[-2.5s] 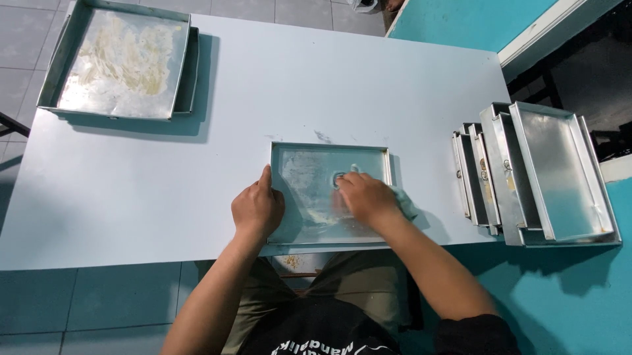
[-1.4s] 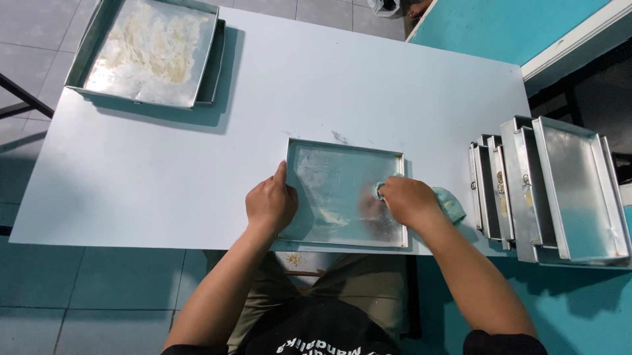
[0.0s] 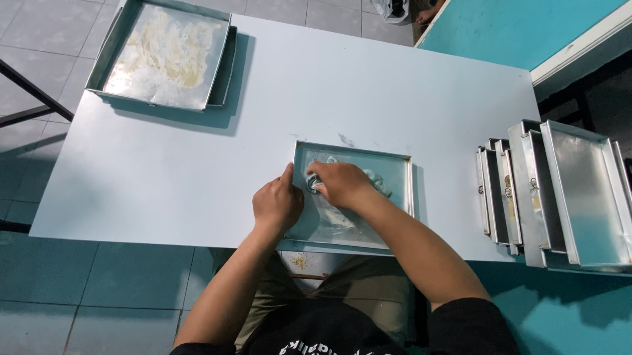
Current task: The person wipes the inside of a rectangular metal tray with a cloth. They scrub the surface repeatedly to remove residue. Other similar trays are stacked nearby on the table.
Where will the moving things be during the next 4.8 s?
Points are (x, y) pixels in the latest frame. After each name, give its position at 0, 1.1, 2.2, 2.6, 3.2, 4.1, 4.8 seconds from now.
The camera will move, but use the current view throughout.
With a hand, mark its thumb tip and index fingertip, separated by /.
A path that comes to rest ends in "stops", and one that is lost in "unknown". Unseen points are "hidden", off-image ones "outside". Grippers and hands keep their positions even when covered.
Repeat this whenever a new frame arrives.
light green cloth: (367, 182) (399, 189) (388, 207) (343, 199) (369, 196) (316, 152) (306, 184)
right hand: (319, 189)/(313, 175) (354, 193)/(352, 192) (365, 191)/(359, 191) (318, 181)/(313, 182) (349, 173)/(344, 172) (314, 162)/(321, 155) (304, 190)/(302, 185)

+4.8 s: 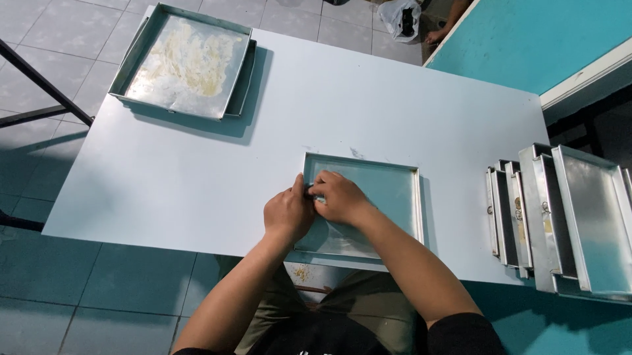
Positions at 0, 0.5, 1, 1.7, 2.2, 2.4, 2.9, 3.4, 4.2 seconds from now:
light green cloth: (318, 197) (317, 176) (333, 195) (362, 191) (369, 213) (319, 197) (451, 211) (378, 204) (439, 201)
right hand: (316, 203)/(314, 198) (310, 177)/(308, 172) (313, 173)/(312, 170) (313, 194)/(310, 192) (353, 205)/(349, 206) (315, 197)/(313, 198) (403, 212)/(398, 214) (349, 199)/(345, 199) (403, 182)/(402, 181)

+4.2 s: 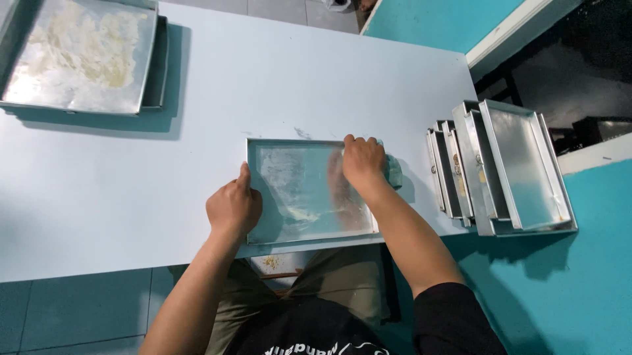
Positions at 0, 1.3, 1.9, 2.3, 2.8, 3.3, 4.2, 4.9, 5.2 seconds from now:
light green cloth: (389, 169) (372, 174) (330, 177) (349, 181) (310, 160) (293, 159) (295, 160) (307, 165) (320, 168)
right hand: (353, 155)/(353, 155) (335, 162)/(329, 163) (311, 184)/(307, 181) (354, 183)/(351, 183) (264, 157)/(262, 153) (262, 159)/(254, 151) (267, 166)/(255, 164) (264, 161)/(254, 153) (277, 161)/(273, 158)

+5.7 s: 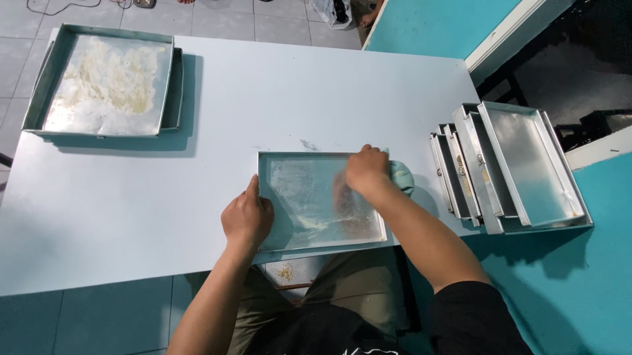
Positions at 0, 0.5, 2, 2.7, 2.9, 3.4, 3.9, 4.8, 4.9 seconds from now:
light green cloth: (397, 177) (385, 191) (335, 212) (404, 196) (387, 195) (372, 196) (384, 203) (376, 204) (356, 203)
right hand: (356, 168)/(361, 170) (341, 193)/(343, 189) (335, 217)/(330, 210) (372, 215)/(365, 209) (354, 215)/(347, 210) (337, 217)/(330, 212) (351, 222)/(343, 217) (344, 225)/(336, 223) (324, 224)/(317, 222)

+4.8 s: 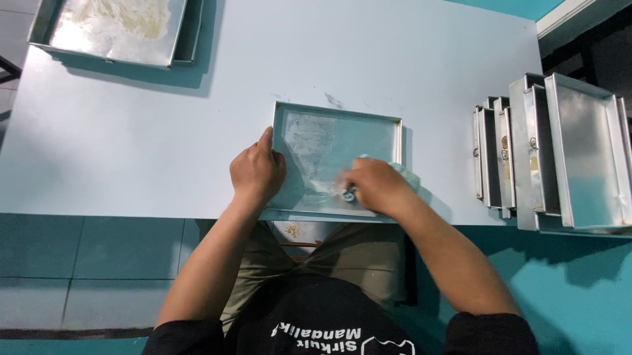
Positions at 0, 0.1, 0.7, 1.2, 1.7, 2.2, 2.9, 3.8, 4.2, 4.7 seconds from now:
light green cloth: (398, 177) (375, 172) (431, 184) (361, 181) (437, 195) (363, 182) (409, 186) (426, 189) (351, 163) (362, 178)
right hand: (359, 195)/(350, 190) (337, 190)/(330, 187) (390, 203)/(382, 202) (329, 202)/(323, 199) (390, 212)/(384, 213) (323, 204)/(317, 203) (371, 208)/(365, 207) (388, 210)/(380, 208) (317, 182)/(307, 185) (352, 205)/(347, 201)

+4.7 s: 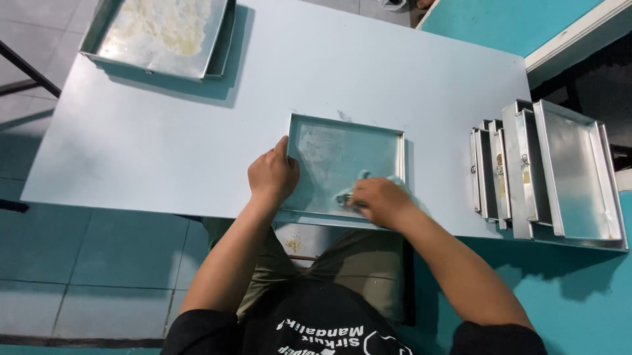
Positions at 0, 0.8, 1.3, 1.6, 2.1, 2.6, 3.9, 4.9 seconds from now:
light green cloth: (371, 185) (352, 173) (364, 179) (346, 163) (362, 195) (352, 175) (336, 194) (356, 183)
left hand: (290, 160)/(286, 140) (289, 158)/(286, 143) (289, 156)/(286, 143) (289, 157)/(286, 143) (288, 158)/(286, 144) (285, 169)/(277, 151) (288, 208)/(287, 204) (305, 212)/(290, 210)
right hand: (361, 210)/(356, 206) (322, 192)/(321, 186) (341, 190)/(339, 186) (307, 177)/(304, 176) (350, 209)/(348, 205) (314, 180)/(313, 175) (327, 203)/(322, 196) (329, 210)/(322, 206)

